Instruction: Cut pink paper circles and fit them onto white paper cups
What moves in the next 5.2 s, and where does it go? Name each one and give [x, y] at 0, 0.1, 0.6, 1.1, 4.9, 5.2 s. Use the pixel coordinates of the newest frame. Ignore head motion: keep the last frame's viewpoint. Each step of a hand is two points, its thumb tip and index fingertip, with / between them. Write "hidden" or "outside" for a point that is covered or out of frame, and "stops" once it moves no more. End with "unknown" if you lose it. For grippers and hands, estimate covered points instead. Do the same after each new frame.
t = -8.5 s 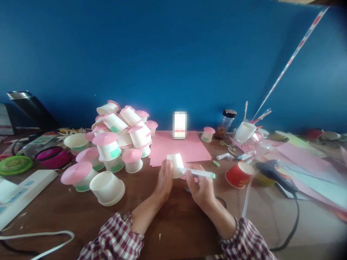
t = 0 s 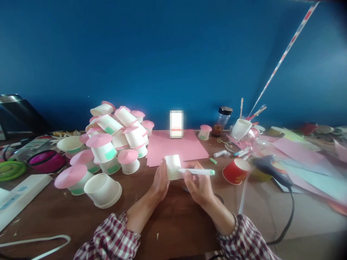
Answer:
left hand: [166, 158]/[173, 161] [165, 158]/[173, 161] [163, 157]/[173, 161] [162, 159]/[164, 157] unknown

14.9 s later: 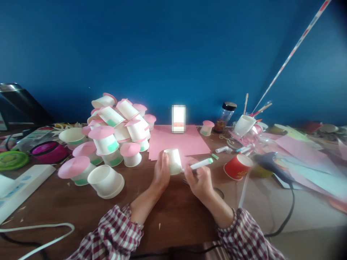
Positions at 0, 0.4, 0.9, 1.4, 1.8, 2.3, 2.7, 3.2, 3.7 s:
white marker with green end: [198, 165] [200, 169] [195, 170] stops

